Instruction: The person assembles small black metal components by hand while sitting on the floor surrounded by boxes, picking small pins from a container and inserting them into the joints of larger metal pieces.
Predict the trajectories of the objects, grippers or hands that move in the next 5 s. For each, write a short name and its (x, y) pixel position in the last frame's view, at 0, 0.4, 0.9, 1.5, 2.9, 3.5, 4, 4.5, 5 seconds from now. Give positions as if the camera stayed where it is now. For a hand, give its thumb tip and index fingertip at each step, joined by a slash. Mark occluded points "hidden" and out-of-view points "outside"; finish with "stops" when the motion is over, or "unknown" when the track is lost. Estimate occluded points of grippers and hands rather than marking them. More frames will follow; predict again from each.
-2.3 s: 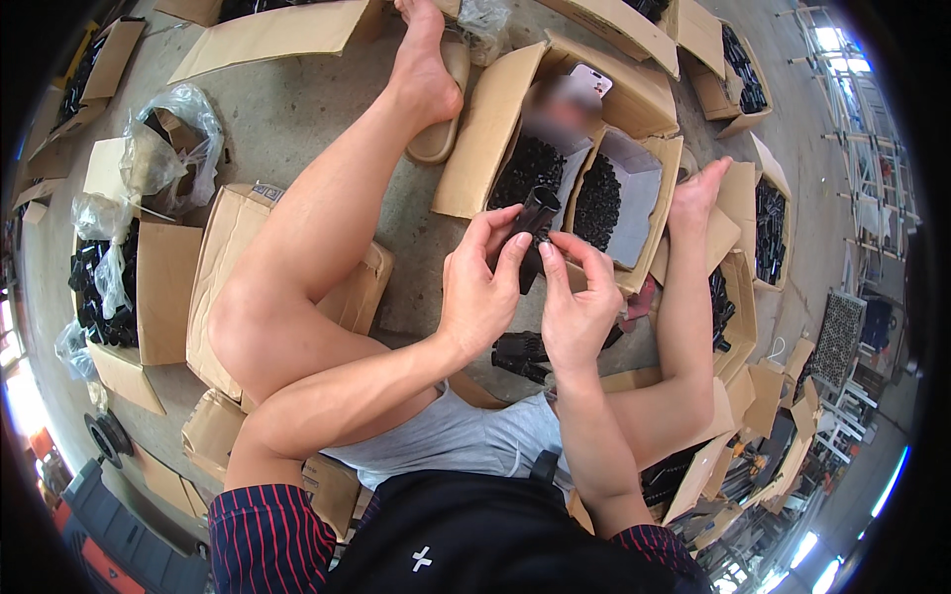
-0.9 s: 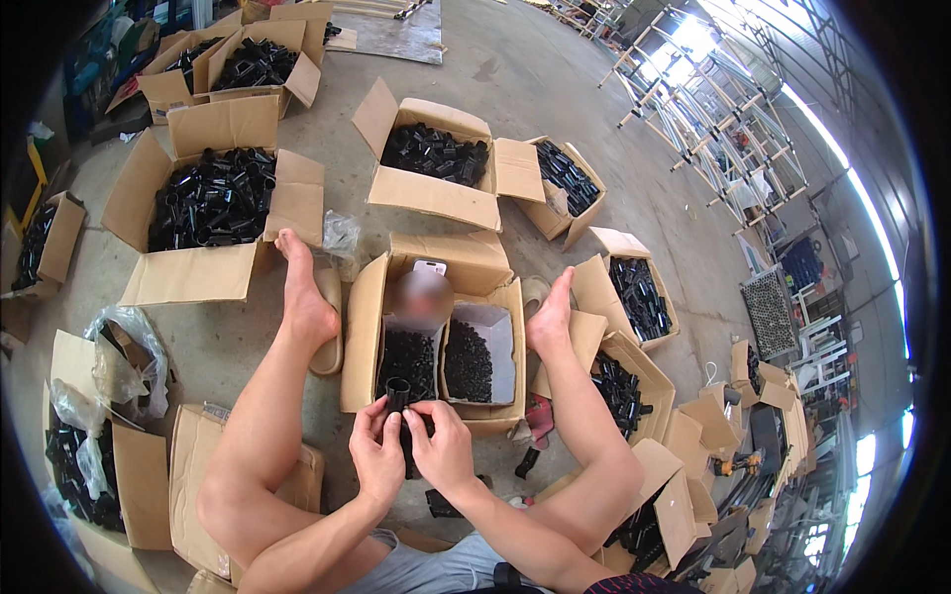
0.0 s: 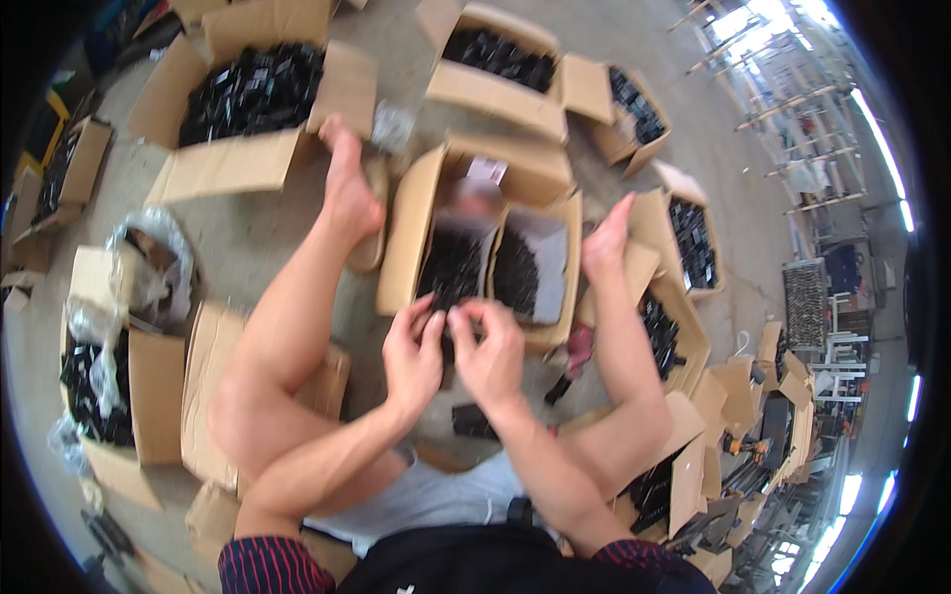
black metal pipe joint: (444, 312) (452, 318) (453, 316) (469, 309) (492, 319) (487, 314) (484, 316) (386, 216) (418, 283)
left hand: (429, 318)/(423, 300) (440, 314)/(439, 306) (435, 302)/(440, 307) (448, 300)/(448, 290) (480, 351)/(471, 318) (483, 359)/(480, 327) (484, 363)/(481, 335) (383, 285)/(367, 245) (374, 321)/(378, 287)
right hand: (447, 315)/(458, 311) (483, 297)/(474, 296) (460, 339)/(479, 290) (487, 326)/(485, 303) (509, 325)/(500, 320) (506, 323)/(503, 316) (501, 323)/(498, 319) (469, 260)/(465, 254) (431, 277)/(431, 261)

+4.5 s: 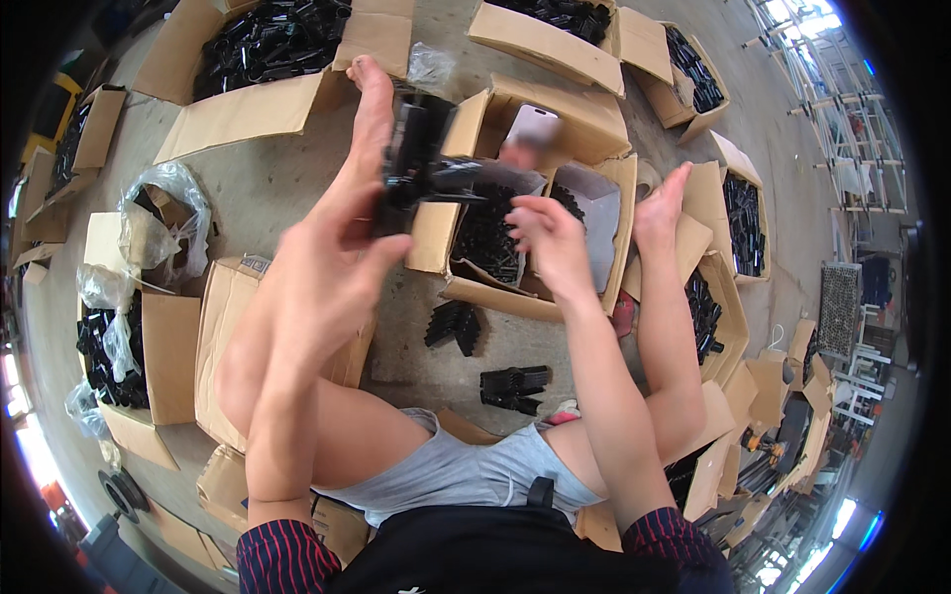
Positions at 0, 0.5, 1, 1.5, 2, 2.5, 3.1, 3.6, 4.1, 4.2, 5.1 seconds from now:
black metal pipe joint: (416, 163) (452, 242) (472, 256) (442, 235) (473, 252) (449, 274) (453, 272) (454, 272) (462, 267) (463, 265) (480, 238)
small black bolt: hidden hidden hidden hidden (521, 211) (437, 249) (438, 256) (440, 251) stops
left hand: (410, 244)/(393, 197) (399, 284)/(404, 246) (426, 292)/(434, 248) (403, 279)/(403, 226) (430, 288)/(426, 240) (421, 285)/(417, 245) (418, 283)/(414, 249) (425, 283)/(418, 249) (430, 287)/(420, 248) (432, 285)/(422, 248) (453, 278)/(431, 250)
right hand: (511, 217)/(506, 210) (467, 232)/(467, 214) (556, 245)/(554, 237) (507, 239)/(505, 237) (525, 215)/(527, 208) (451, 263)/(450, 257) (452, 263)/(451, 257) (454, 264)/(451, 257) (455, 263)/(453, 253) (456, 262)/(454, 253) (510, 269)/(498, 237)

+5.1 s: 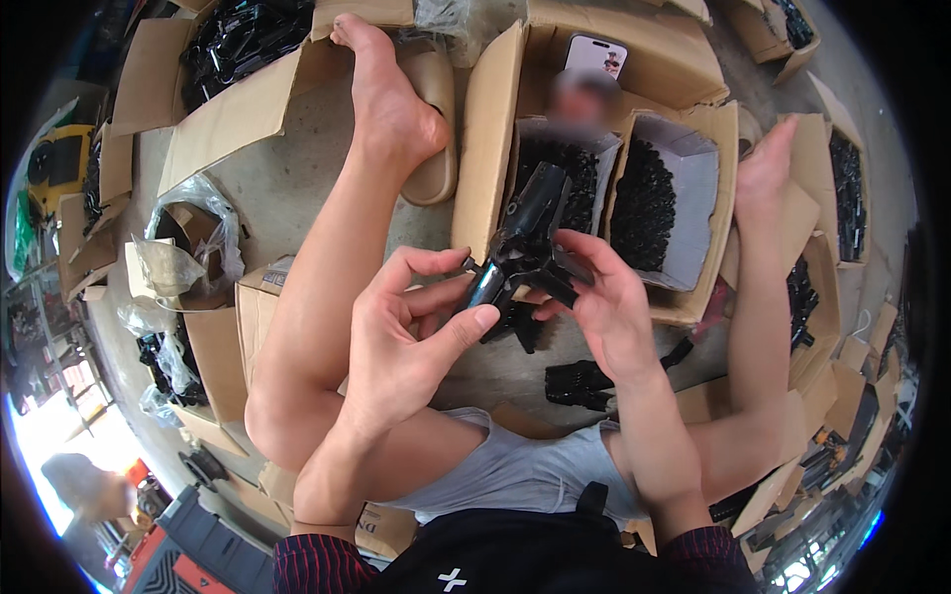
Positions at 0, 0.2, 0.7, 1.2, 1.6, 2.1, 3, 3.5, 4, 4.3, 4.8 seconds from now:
black metal pipe joint: (528, 245) (545, 251) (561, 278) (555, 270) (562, 268) (574, 272) (429, 206) (443, 216) (484, 220) (502, 216) (495, 224)
small black bolt: (471, 266) (502, 258) (512, 288) (508, 289) (519, 289) hidden hidden hidden hidden hidden hidden
small black nut: hidden hidden hidden hidden hidden hidden hidden hidden (587, 241) (523, 250) (514, 251)
left hand: (487, 311)/(460, 267) (509, 324)/(483, 274) (509, 336)/(493, 296) (514, 341)/(494, 299) (532, 340)/(509, 298) (537, 329)/(531, 305) (409, 252)/(429, 246) (428, 257)/(443, 252) (462, 265)/(469, 256) (485, 276)/(475, 260) (486, 281)/(476, 264)
right hand: (568, 295)/(558, 232) (573, 304)/(566, 247) (598, 330)/(581, 262) (598, 329)/(580, 262) (587, 315)/(583, 262) (586, 291)/(592, 270) (668, 163)/(671, 161) (643, 223)/(644, 211) (587, 245)/(586, 227) (525, 252)/(527, 239) (523, 256)/(526, 243)

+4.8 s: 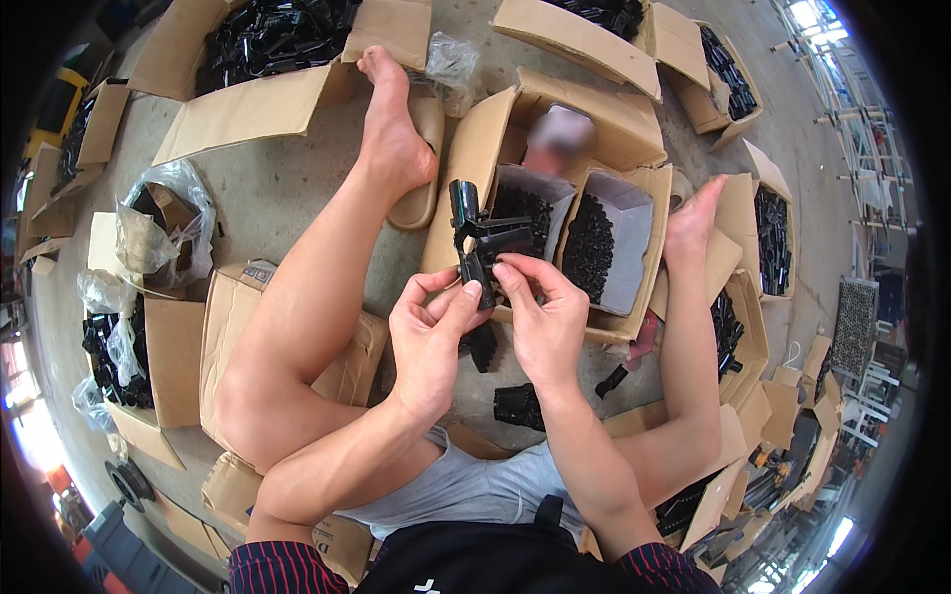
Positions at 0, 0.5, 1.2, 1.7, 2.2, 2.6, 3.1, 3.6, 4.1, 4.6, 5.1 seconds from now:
left hand: (470, 285)/(458, 274) (472, 286)/(459, 274) (472, 288)/(459, 276) (476, 293)/(461, 278) (482, 297)/(466, 280) (484, 300)/(468, 284) (480, 300)/(465, 284) (478, 303)/(463, 286) (477, 304)/(462, 288) (450, 270)/(446, 267) (453, 268)/(458, 263)
right hand: (501, 266)/(502, 258) (499, 264)/(499, 264) (494, 264)/(496, 268) (496, 260)/(500, 282) (495, 273)/(501, 287) (505, 276)/(508, 280) (503, 277)/(506, 278) (502, 272)/(506, 296) (503, 284)/(502, 308) (598, 260)/(574, 284) (553, 251)/(551, 249)

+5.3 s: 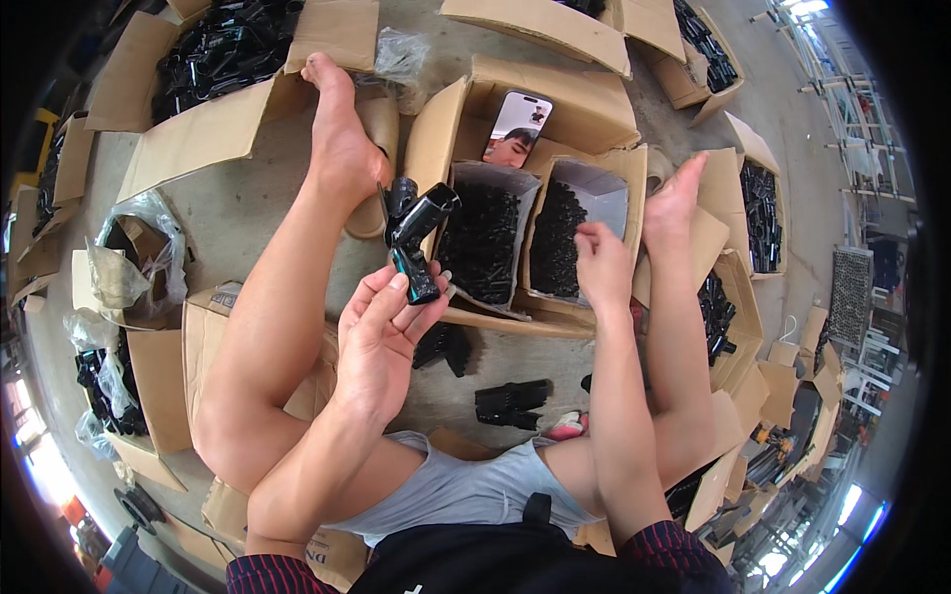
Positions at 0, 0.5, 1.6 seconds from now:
black metal pipe joint: (415, 235) (430, 254) (450, 250)
left hand: (397, 276)/(410, 266) (414, 294)/(417, 288) (447, 304)/(430, 290)
right hand: (580, 235)/(581, 228) (553, 253)/(554, 246) (475, 287)/(478, 270)

